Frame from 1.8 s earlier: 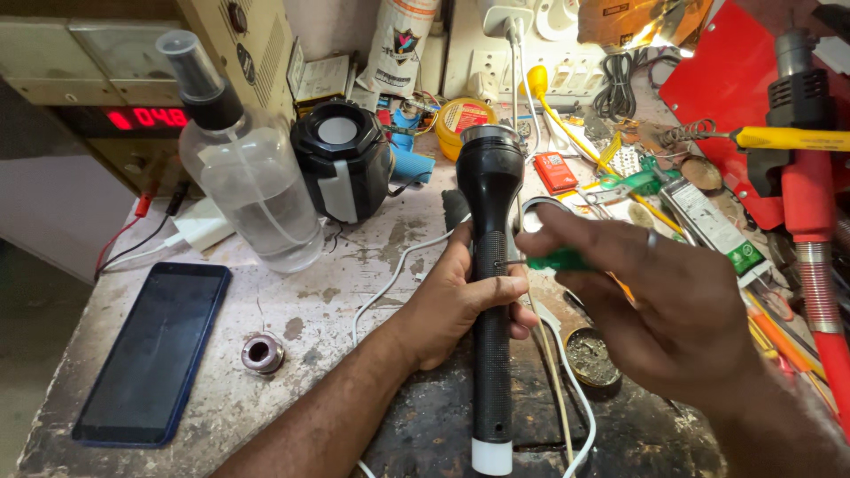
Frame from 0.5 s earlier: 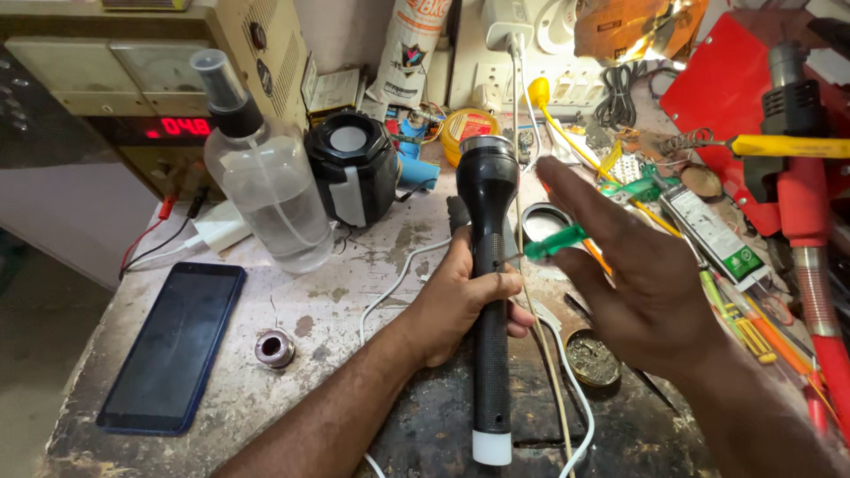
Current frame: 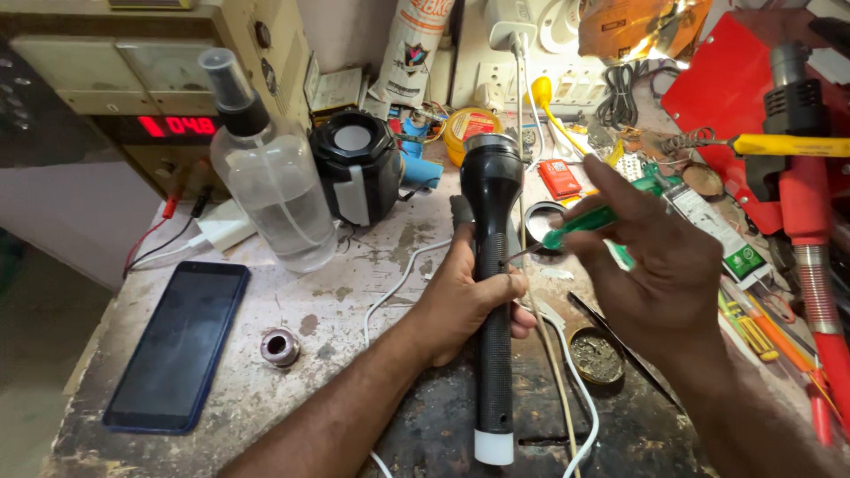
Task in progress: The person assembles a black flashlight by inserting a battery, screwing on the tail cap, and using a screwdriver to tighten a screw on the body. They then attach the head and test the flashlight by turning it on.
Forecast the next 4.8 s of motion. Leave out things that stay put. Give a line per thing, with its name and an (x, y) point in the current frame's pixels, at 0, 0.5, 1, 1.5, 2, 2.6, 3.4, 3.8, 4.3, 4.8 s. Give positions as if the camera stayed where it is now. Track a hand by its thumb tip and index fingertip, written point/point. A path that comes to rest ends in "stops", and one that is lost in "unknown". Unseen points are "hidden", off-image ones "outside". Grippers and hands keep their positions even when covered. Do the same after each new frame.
black flashlight: (493, 279) (473, 263) (510, 248) (523, 250) (521, 249) (516, 246) (508, 238) (479, 224) (484, 225) (466, 230)
green-handled screwdriver: (571, 231) (569, 249) (582, 276) (572, 290) (621, 324) (570, 296) (566, 285) (522, 257) (535, 262) (569, 265)
left hand: (523, 279)/(503, 238) (512, 262)/(483, 214) (538, 284)/(526, 230) (541, 303)/(533, 269) (531, 302)/(522, 266) (528, 301)/(524, 263) (519, 290)/(506, 265) (504, 258)/(496, 230) (501, 270)/(496, 232) (493, 263)/(482, 228)
right hand: (566, 236)/(589, 159) (568, 261)/(571, 218) (644, 293)/(600, 270) (617, 322)/(592, 283) (603, 338)/(587, 303) (599, 323)/(601, 296) (590, 301)/(569, 292) (554, 290)/(537, 256) (571, 289)/(559, 266) (561, 287)/(564, 256)

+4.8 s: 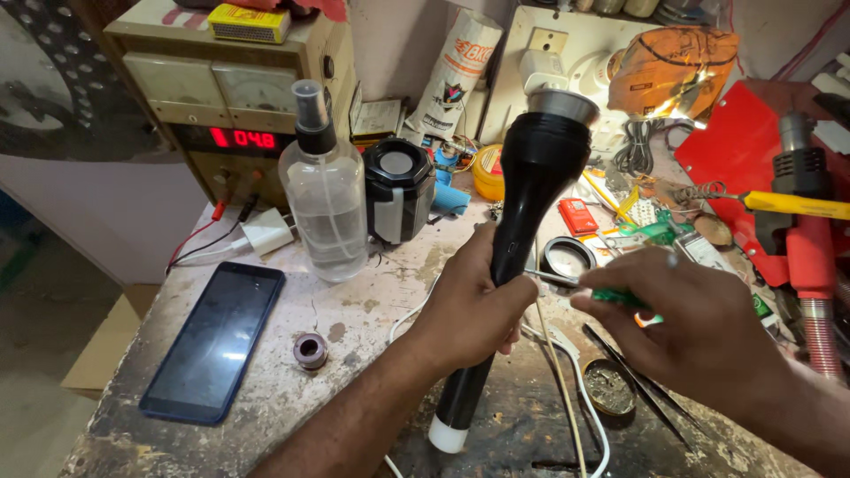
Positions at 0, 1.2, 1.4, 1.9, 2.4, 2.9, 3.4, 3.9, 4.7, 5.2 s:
black flashlight: (511, 252) (526, 262) (530, 265) (530, 260) (532, 255) (529, 259) (524, 262) (551, 265) (552, 257) (559, 258)
green-handled screwdriver: (604, 293) (581, 299) (581, 300) (634, 316) (633, 317) (583, 292) (568, 292) (583, 298) (594, 302) (592, 310)
left hand: (535, 285)/(525, 252) (545, 298)/(540, 261) (548, 304)/(545, 263) (554, 297)/(543, 268) (557, 296)/(545, 263) (551, 293)/(544, 252) (554, 293)/(535, 260) (567, 315)/(555, 280) (565, 306)/(557, 254) (566, 310)/(550, 279)
right hand: (595, 313)/(600, 285) (596, 335)/(594, 291) (601, 338)/(598, 299) (619, 339)/(606, 310) (602, 329)/(592, 294) (592, 317)/(576, 289) (597, 319)/(582, 287) (606, 330)/(600, 292) (624, 326)/(612, 299) (620, 327)/(624, 304)

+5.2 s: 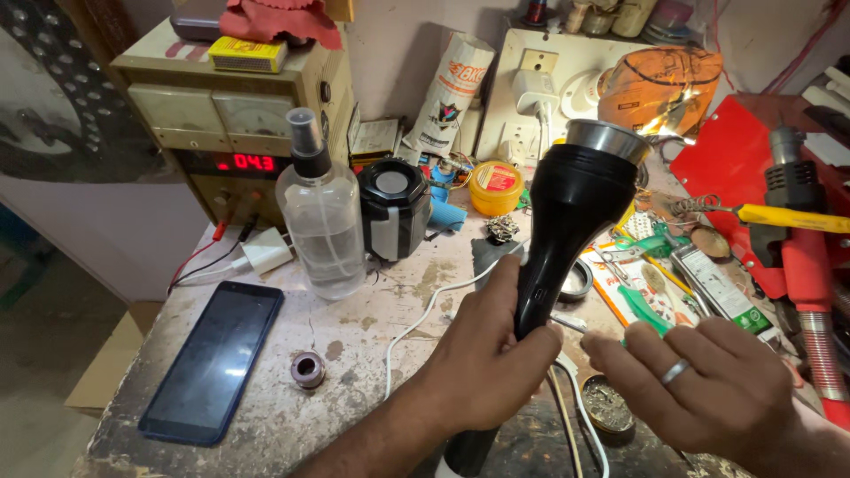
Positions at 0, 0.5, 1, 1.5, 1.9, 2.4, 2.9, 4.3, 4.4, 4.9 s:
black flashlight: (542, 279) (536, 283) (521, 283) (536, 289) (532, 281) (534, 281) (493, 272) (498, 235) (503, 239) (517, 239)
green-handled screwdriver: (579, 328) (575, 329) (603, 338) (612, 340) (562, 322) (571, 327) (619, 327) (639, 364) (630, 373) (649, 379)
left hand: (551, 330)/(535, 300) (550, 334)/(541, 298) (545, 317)/(531, 287) (550, 329)/(536, 293) (542, 328)/(531, 294) (542, 330)/(524, 301) (495, 262)/(506, 249) (556, 321)/(556, 267) (559, 317)/(555, 267) (545, 292)/(551, 234)
right hand: (607, 344)/(609, 321) (606, 358)/(598, 328) (595, 348)/(589, 315) (596, 347)/(579, 331) (601, 347)/(583, 313) (589, 347)/(579, 326) (596, 325)/(590, 343) (566, 340)/(599, 302) (566, 343)/(598, 307) (603, 363)/(586, 313)

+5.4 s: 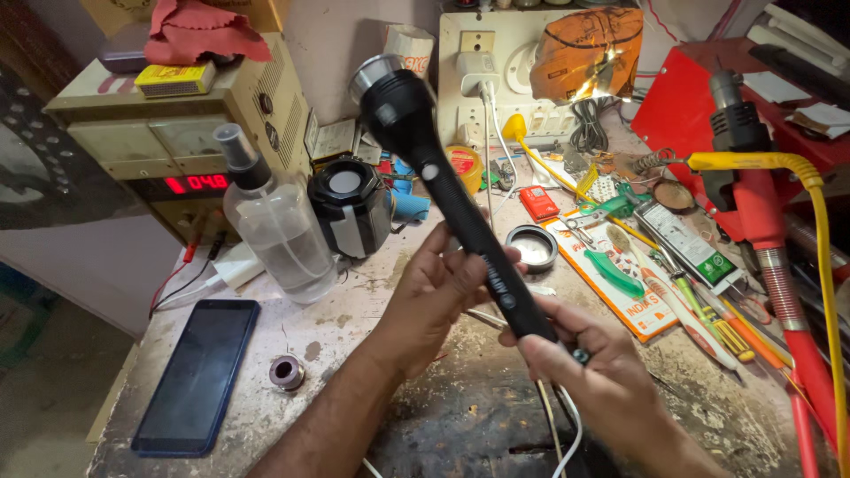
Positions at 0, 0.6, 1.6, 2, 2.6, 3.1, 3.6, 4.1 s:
black flashlight: (458, 212) (493, 224) (450, 225) (463, 233) (434, 210) (446, 206) (465, 198) (490, 202)
green-handled screwdriver: (580, 356) (581, 329) (593, 378) (588, 395) (593, 386) (562, 406) (570, 389) (550, 381)
left hand: (482, 260)/(485, 223) (508, 295)/(487, 217) (490, 269)/(509, 252) (502, 275)/(511, 248) (456, 276)/(473, 252) (470, 297)/(483, 258) (508, 280)/(486, 284) (520, 313)/(502, 300)
right hand: (525, 343)/(509, 298) (570, 317)/(510, 338) (520, 358)/(563, 325) (523, 362)/(573, 341) (574, 401)/(574, 354) (547, 420)/(539, 382) (566, 403)/(520, 351) (578, 415)/(530, 368)

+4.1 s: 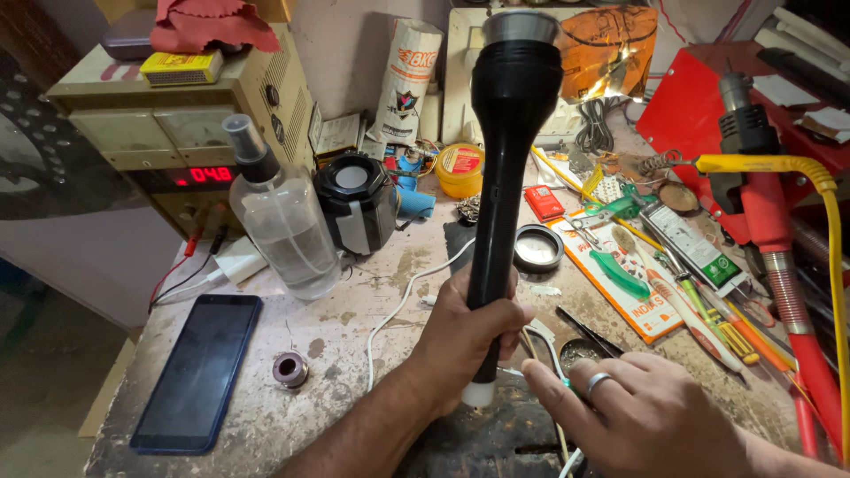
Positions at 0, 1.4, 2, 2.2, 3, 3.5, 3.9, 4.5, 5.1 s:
black flashlight: (499, 199) (491, 190) (561, 231) (567, 245) (558, 246) (412, 246) (397, 240) (389, 243) (410, 239)
green-handled screwdriver: (558, 381) (611, 286) (617, 331) stops
black flashlight bezel ring: (535, 250) (535, 250) (535, 250) (535, 250) (535, 250) (535, 250) (531, 251) (536, 254) (654, 289)
left hand: (528, 312)/(510, 300) (495, 260)/(510, 262) (533, 314)/(510, 289) (536, 315)/(505, 294) (581, 302)/(497, 148) (473, 278)/(380, 108) (454, 278)/(362, 116) (451, 266)/(355, 115) (471, 266)/(371, 111)
right hand: (586, 416)/(538, 368) (616, 302)/(614, 275) (717, 192)/(674, 92) (777, 197)/(697, 105) (652, 255)/(587, 152) (536, 280)/(517, 196) (552, 285)/(520, 234) (551, 295)/(522, 239) (633, 320)/(653, 242)

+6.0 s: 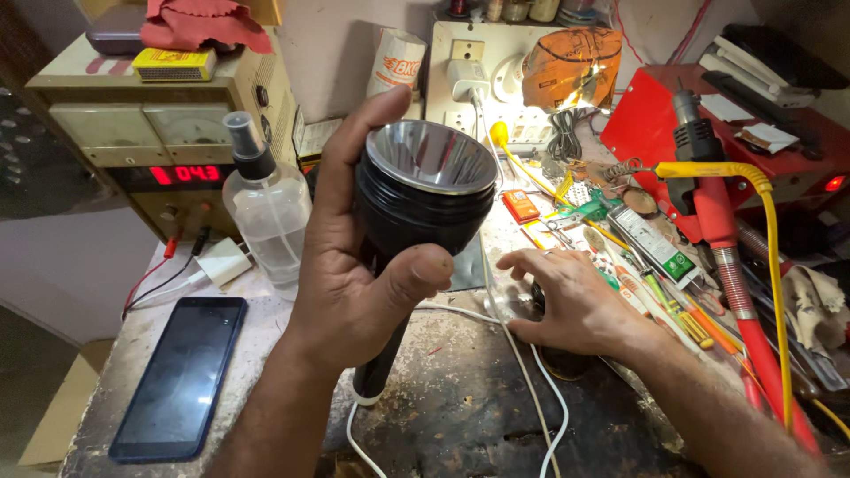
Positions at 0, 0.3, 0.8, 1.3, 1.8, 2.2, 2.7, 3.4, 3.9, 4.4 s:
black flashlight: (412, 239) (423, 248) (473, 249) (460, 236) (446, 240) (471, 251) (540, 270) (471, 308) (415, 306) (391, 313)
black flashlight bezel ring: (542, 295) (568, 301) (568, 301) (568, 301) (577, 285) (675, 178) (640, 238) (640, 292) (569, 303) (525, 294)
clear round flashlight lens: hidden hidden (516, 193) (492, 161) (474, 219) (507, 236) (598, 242) hidden hidden hidden
left hand: (433, 281)/(385, 96) (465, 289)/(403, 98) (552, 312)/(494, 159) (486, 206)/(488, 96) (481, 299)/(475, 147) (516, 320)/(502, 160) (621, 312)/(580, 178) (635, 366)/(582, 264) (546, 356)/(519, 283) (514, 347)/(490, 274)
right hand: (514, 325)/(500, 261) (568, 267)/(588, 185) (552, 260)/(490, 130) (624, 180)/(570, 43) (553, 312)/(553, 246) (709, 187)/(673, 106) (665, 292)/(618, 161) (655, 321)/(623, 242) (574, 347)/(547, 257) (533, 325)/(504, 255)

